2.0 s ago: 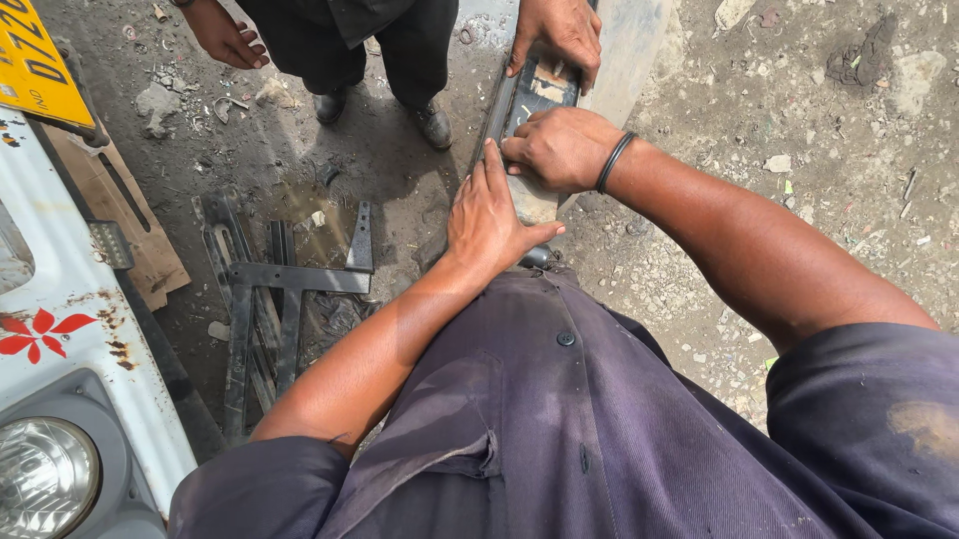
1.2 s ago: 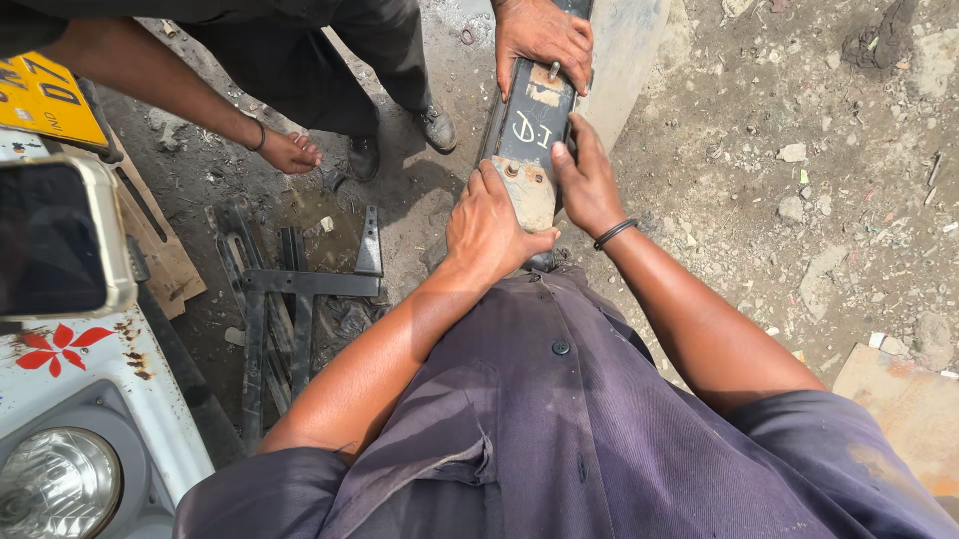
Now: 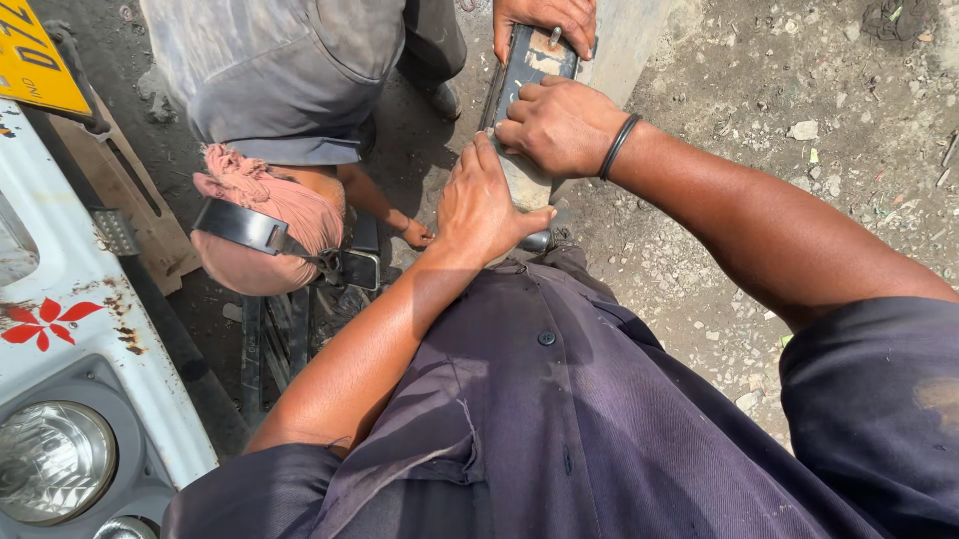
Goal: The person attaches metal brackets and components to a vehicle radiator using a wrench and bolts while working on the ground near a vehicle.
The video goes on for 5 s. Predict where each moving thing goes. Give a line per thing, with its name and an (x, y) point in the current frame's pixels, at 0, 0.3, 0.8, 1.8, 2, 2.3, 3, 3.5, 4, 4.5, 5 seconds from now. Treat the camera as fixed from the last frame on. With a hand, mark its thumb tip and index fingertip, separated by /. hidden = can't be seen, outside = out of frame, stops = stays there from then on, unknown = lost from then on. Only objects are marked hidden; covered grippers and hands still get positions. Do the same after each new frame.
vehicle radiator with fan shroud: (551, 82) (539, 84) (569, 105) (611, 129) (606, 105) (606, 84) (560, 93) (634, 77) (698, 52) (680, 69) (686, 89)
left hand: (549, 218)/(477, 132) (548, 215)/(476, 133) (598, 201)/(540, 99) (620, 197)/(581, 108) (630, 203)/(598, 120) (578, 235)/(538, 160) (494, 229)/(487, 177) (563, 142)/(555, 111) outside outside outside
right hand: (512, 154)/(520, 137) (507, 153)/(518, 137) (621, 113)/(631, 110) (612, 215)/(596, 223) (616, 201)/(607, 201) (636, 192)/(620, 194) (527, 230)/(519, 230) (578, 197)/(593, 167) (654, 94)/(643, 113) (661, 106)/(638, 127) (667, 112)/(644, 130)

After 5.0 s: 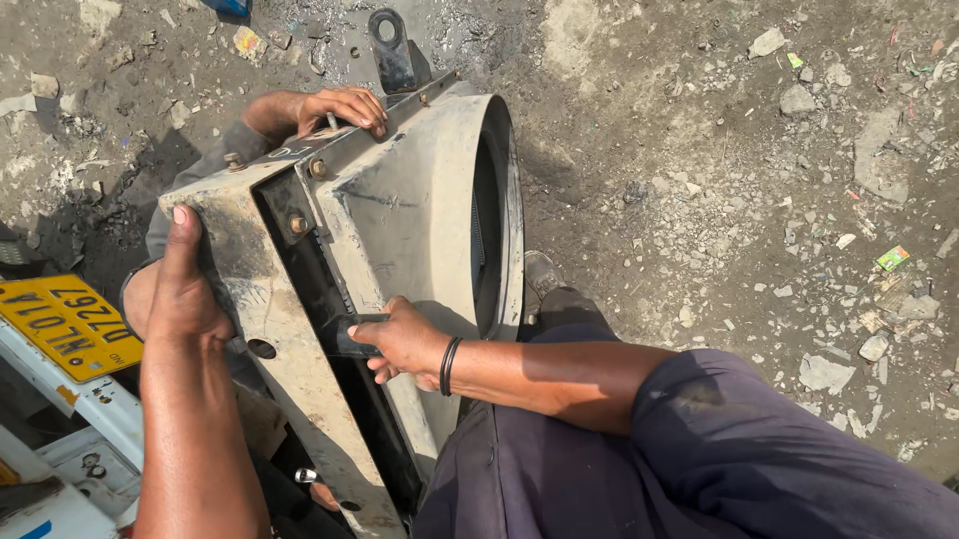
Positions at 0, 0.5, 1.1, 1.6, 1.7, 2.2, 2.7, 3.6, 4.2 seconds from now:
vehicle radiator with fan shroud: (367, 284) (333, 332) (330, 329) (334, 354) (335, 345) (381, 262) (379, 248) (328, 279) (319, 290)
left hand: (172, 207)/(222, 194) (227, 328)/(183, 311) (302, 423)/(200, 422) (324, 447)/(218, 452) (332, 467)/(236, 466) (339, 452)/(335, 409) (336, 421)/(344, 381) (297, 319)/(315, 270) (293, 324)/(341, 289)
right hand: (349, 330)/(380, 318) (296, 293)/(325, 300) (321, 147)/(335, 180) (324, 153)/(348, 167) (338, 134)/(359, 153) outside/(439, 24) (409, 38)/(448, 11) (322, 295)/(341, 261) (325, 290)/(340, 263)

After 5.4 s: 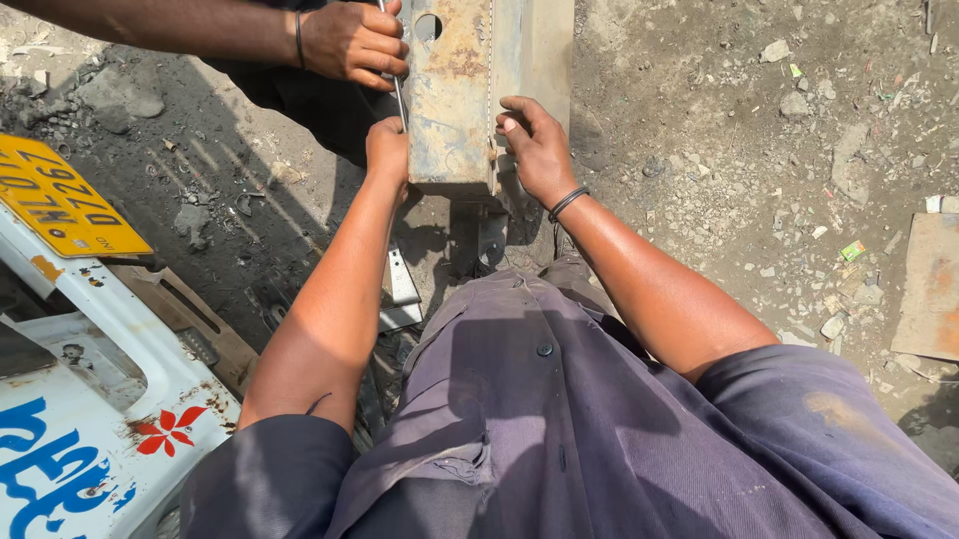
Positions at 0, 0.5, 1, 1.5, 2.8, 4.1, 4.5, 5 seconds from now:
vehicle radiator with fan shroud: (482, 97) (494, 86) (503, 93) (516, 70) (516, 106) (508, 99) (510, 95) (499, 95)
silver offset ring wrench: (394, 72) (400, 70) (361, 75) (579, 95) (540, 175) (535, 205) (435, 245) (380, 253)
left hand: (429, 129)/(428, 134) (426, 136)/(417, 128) (381, 117)/(390, 134) (514, 125)/(508, 119) (482, 103)/(480, 112) (492, 103)/(482, 118) (511, 116)/(485, 135) (508, 113)/(472, 128)
right hand: (509, 121)/(505, 103) (472, 118)/(475, 66) (483, 112)/(491, 63) (586, 52)/(569, 90) (544, 177)/(526, 214) (540, 211)/(545, 236) (469, 252)/(484, 280) (424, 217)/(427, 240)

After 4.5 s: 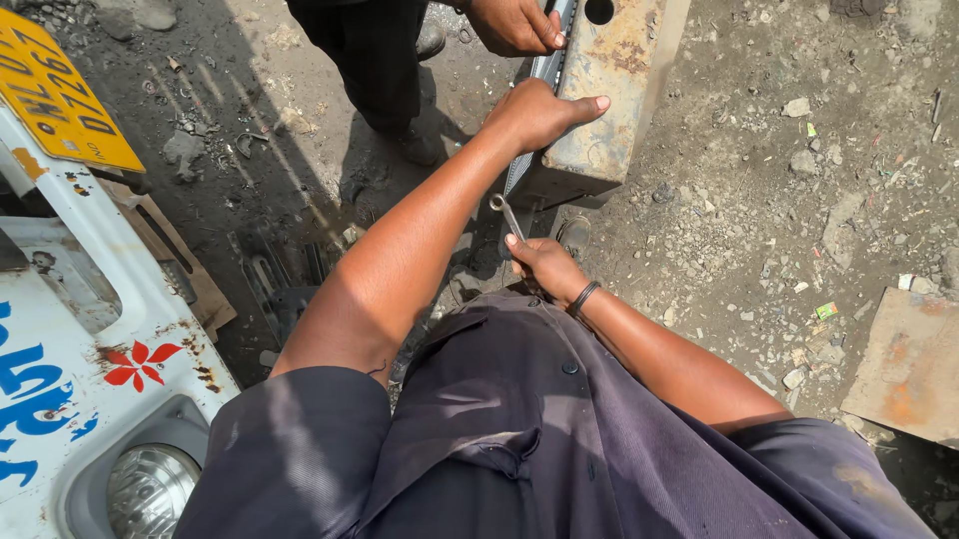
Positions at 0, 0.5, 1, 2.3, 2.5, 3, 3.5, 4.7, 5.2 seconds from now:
vehicle radiator with fan shroud: (607, 90) (597, 86) (601, 88) (599, 82) (594, 75) (595, 98) (587, 124) stops
silver offset ring wrench: (512, 228) (505, 230) (490, 239) (495, 222) (494, 217) (496, 204) (450, 266) (676, 131) (642, 99)
left hand: (603, 111)/(560, 124) (601, 107)/(550, 114) (603, 103)/(551, 118) (605, 98)/(556, 118) (598, 93)/(554, 116) (600, 89)/(560, 95) (583, 85)/(560, 87) (538, 79)/(537, 90) (578, 109)/(553, 92)
right hand: (512, 240)/(521, 271) (485, 196)/(487, 220) (487, 188)/(485, 204) (484, 214)/(488, 222) (479, 212)/(486, 223) (462, 216)/(453, 227) (449, 276)/(461, 276) (667, 198)/(639, 223) (625, 151)/(624, 142)

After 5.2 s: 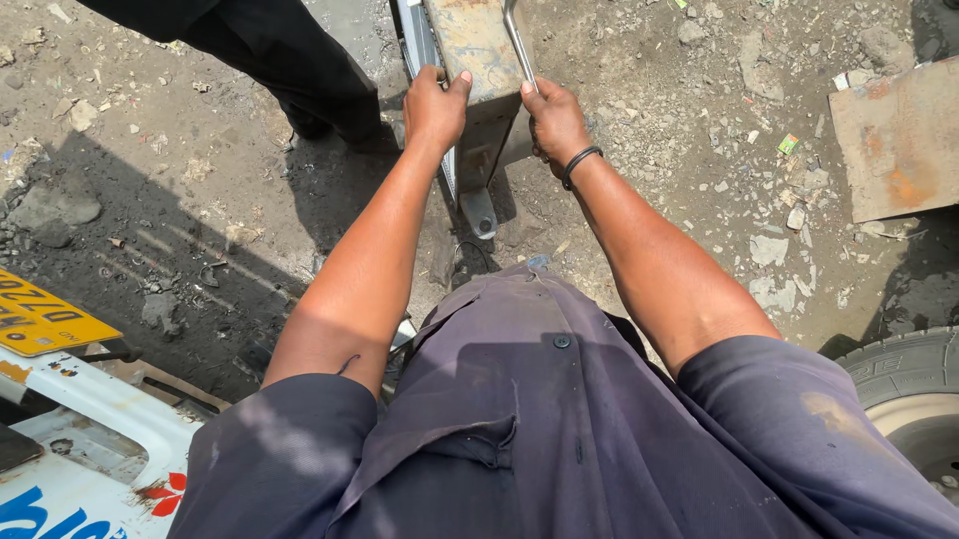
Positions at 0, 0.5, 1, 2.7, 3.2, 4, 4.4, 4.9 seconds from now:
vehicle radiator with fan shroud: (477, 82) (485, 74) (495, 108) hidden hidden (536, 146) (529, 145) (534, 128)
silver offset ring wrench: (518, 48) (511, 68) (575, 98) (588, 263) stops
small rusty bolt: hidden hidden hidden hidden (592, 338) (660, 147) (585, 108) (589, 58)
left hand: (469, 75)/(443, 76) (488, 131)/(431, 48) (486, 139)/(447, 92) unknown
right hand: (526, 87)/(522, 84) (515, 107)/(515, 107) (579, 132)/(573, 123) (596, 337)/(599, 340) (601, 338)/(601, 338) (659, 153)/(662, 150) (596, 100)/(590, 104) (591, 66)/(585, 45)

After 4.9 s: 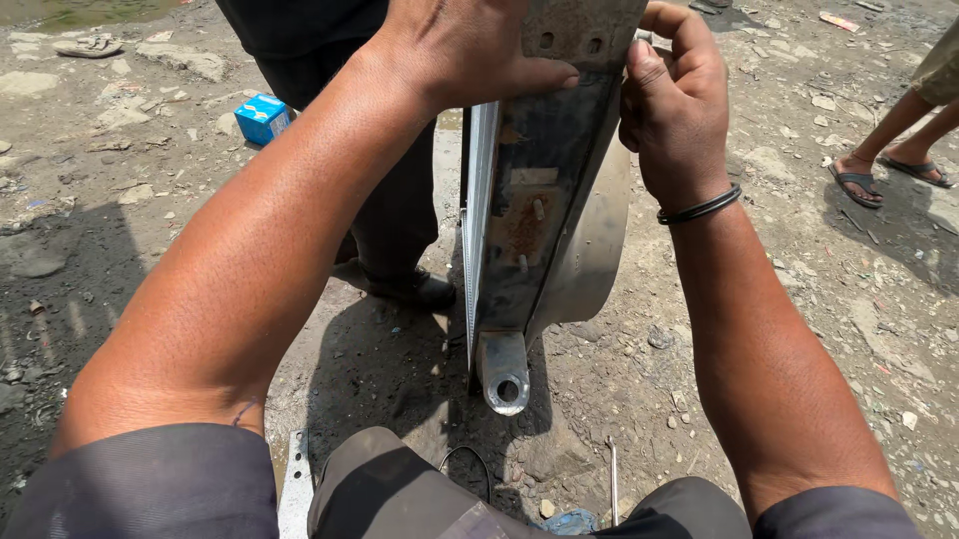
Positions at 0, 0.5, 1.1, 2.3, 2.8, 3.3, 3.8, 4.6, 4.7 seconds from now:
small rusty bolt: (640, 40) (650, 45) (619, 65) hidden hidden hidden hidden hidden hidden
right hand: (644, 42)/(634, 27) (644, 49)/(632, 5) (617, 61)/(615, 64) outside outside outside outside outside outside

